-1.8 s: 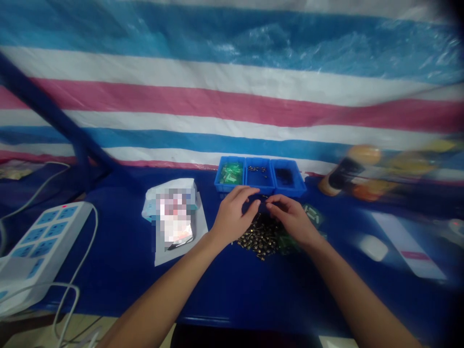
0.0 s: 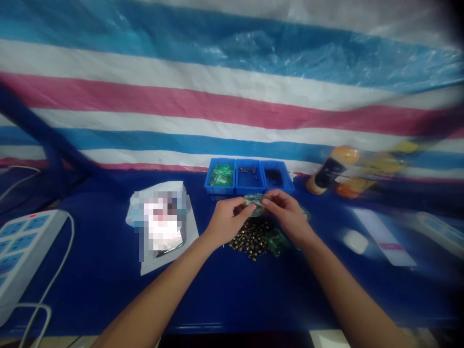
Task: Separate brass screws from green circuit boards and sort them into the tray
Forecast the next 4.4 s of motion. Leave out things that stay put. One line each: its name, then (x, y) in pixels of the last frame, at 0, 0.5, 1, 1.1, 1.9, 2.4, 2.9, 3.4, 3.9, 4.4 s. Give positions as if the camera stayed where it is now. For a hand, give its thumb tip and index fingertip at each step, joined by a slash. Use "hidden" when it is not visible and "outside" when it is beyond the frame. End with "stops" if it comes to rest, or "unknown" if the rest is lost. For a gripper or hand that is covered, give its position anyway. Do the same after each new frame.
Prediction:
small bag of green circuit boards: (254, 204) (253, 204) (253, 206) (253, 204) (225, 173) stops
small bag of green circuit boards: (304, 215) (304, 215) (304, 215) (304, 215) (297, 215) (298, 211) (293, 209) (286, 208) (257, 200) (256, 206)
left hand: (255, 206)/(249, 216) (253, 205)/(247, 217) (253, 204)/(252, 209) (252, 204)/(251, 208) (231, 184)/(222, 171) (243, 198)/(237, 187) (190, 252)/(171, 239) (199, 252)/(187, 245) (256, 201)/(254, 204) (256, 204)/(257, 214)
right hand: (264, 202)/(265, 200) (258, 207)/(257, 209) (257, 206)/(257, 208) (257, 206)/(256, 205) (295, 207)/(294, 206) (296, 211)/(294, 198) (292, 203)/(289, 197) (284, 203)/(285, 198) (263, 203)/(264, 193) (259, 205)/(261, 220)

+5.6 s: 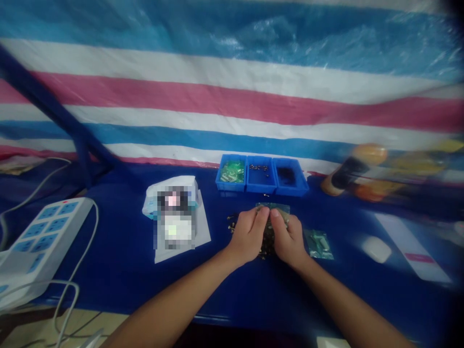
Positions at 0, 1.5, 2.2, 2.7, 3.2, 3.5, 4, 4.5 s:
small bag of green circuit boards: (272, 214) (278, 204) (280, 205) (235, 167) stops
small bag of green circuit boards: (318, 244) (318, 244) (318, 244) (318, 244) (318, 244) (324, 241) (306, 209) (280, 205)
left hand: (267, 207)/(270, 225) (271, 209)/(263, 223) (268, 214)/(274, 205) (232, 171)/(235, 162) (249, 185)/(240, 169) (251, 182)/(242, 166) (297, 219)/(289, 199) (279, 205)/(275, 209)
right hand: (272, 212)/(272, 231) (279, 202)/(278, 216) (275, 200)/(274, 210) (308, 182)/(303, 191) (310, 236)/(302, 217) (310, 228)/(302, 219) (309, 197)/(309, 193) (280, 202)/(284, 216)

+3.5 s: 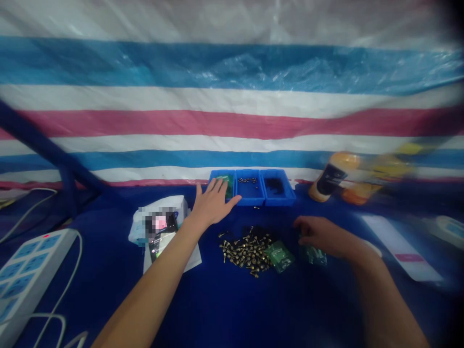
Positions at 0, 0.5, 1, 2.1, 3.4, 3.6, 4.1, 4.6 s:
small bag of green circuit boards: (314, 252) (288, 224) (263, 221) (261, 231) (221, 181) (220, 188) stops
small bag of green circuit boards: (279, 256) (279, 256) (279, 256) (279, 256) (279, 251) (281, 253) (284, 241) (284, 238)
left hand: (239, 198)/(231, 182) (284, 232)/(276, 212) (265, 220)/(263, 224) (272, 242)/(265, 224) (242, 186)/(233, 176) (239, 225)/(233, 207) (174, 251)/(160, 239) (173, 244)/(156, 231)
right hand: (302, 239)/(294, 230) (292, 209)/(293, 204) (266, 217)/(273, 230) (266, 213)/(272, 229) (288, 257)/(278, 243) (287, 256)/(283, 246) (286, 247)/(289, 243) (285, 243)/(289, 240)

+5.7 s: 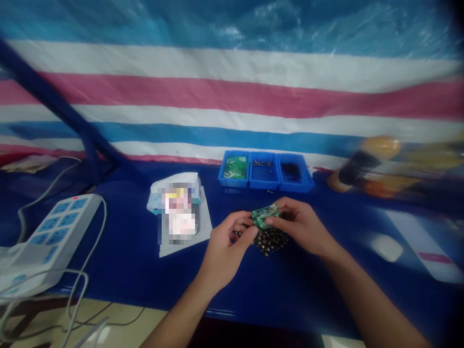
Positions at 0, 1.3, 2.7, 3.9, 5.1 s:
small bag of green circuit boards: (265, 216) (266, 213) (235, 163) stops
pile of brass screws: (268, 239) (268, 239) (268, 239) (260, 233) (262, 222)
left hand: (254, 228)/(251, 218) (263, 230)/(259, 205) (255, 173)/(239, 162) (256, 259)/(252, 220) (270, 238)/(269, 196)
right hand: (268, 223)/(271, 216) (267, 209)/(268, 223) (270, 210)/(272, 216) (263, 256)/(268, 211) (259, 245)/(257, 202)

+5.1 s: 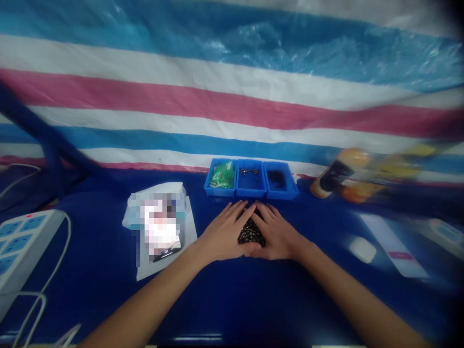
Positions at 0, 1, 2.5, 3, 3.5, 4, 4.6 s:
pile of brass screws: (250, 233) (248, 247) stops
left hand: (259, 249)/(256, 206) (223, 210)/(215, 210) (236, 228)/(234, 231) (227, 264)/(214, 261) (218, 267)/(215, 273) (227, 263)/(215, 266) (250, 230)/(253, 243)
right hand: (248, 257)/(246, 212) (270, 216)/(262, 213) unknown

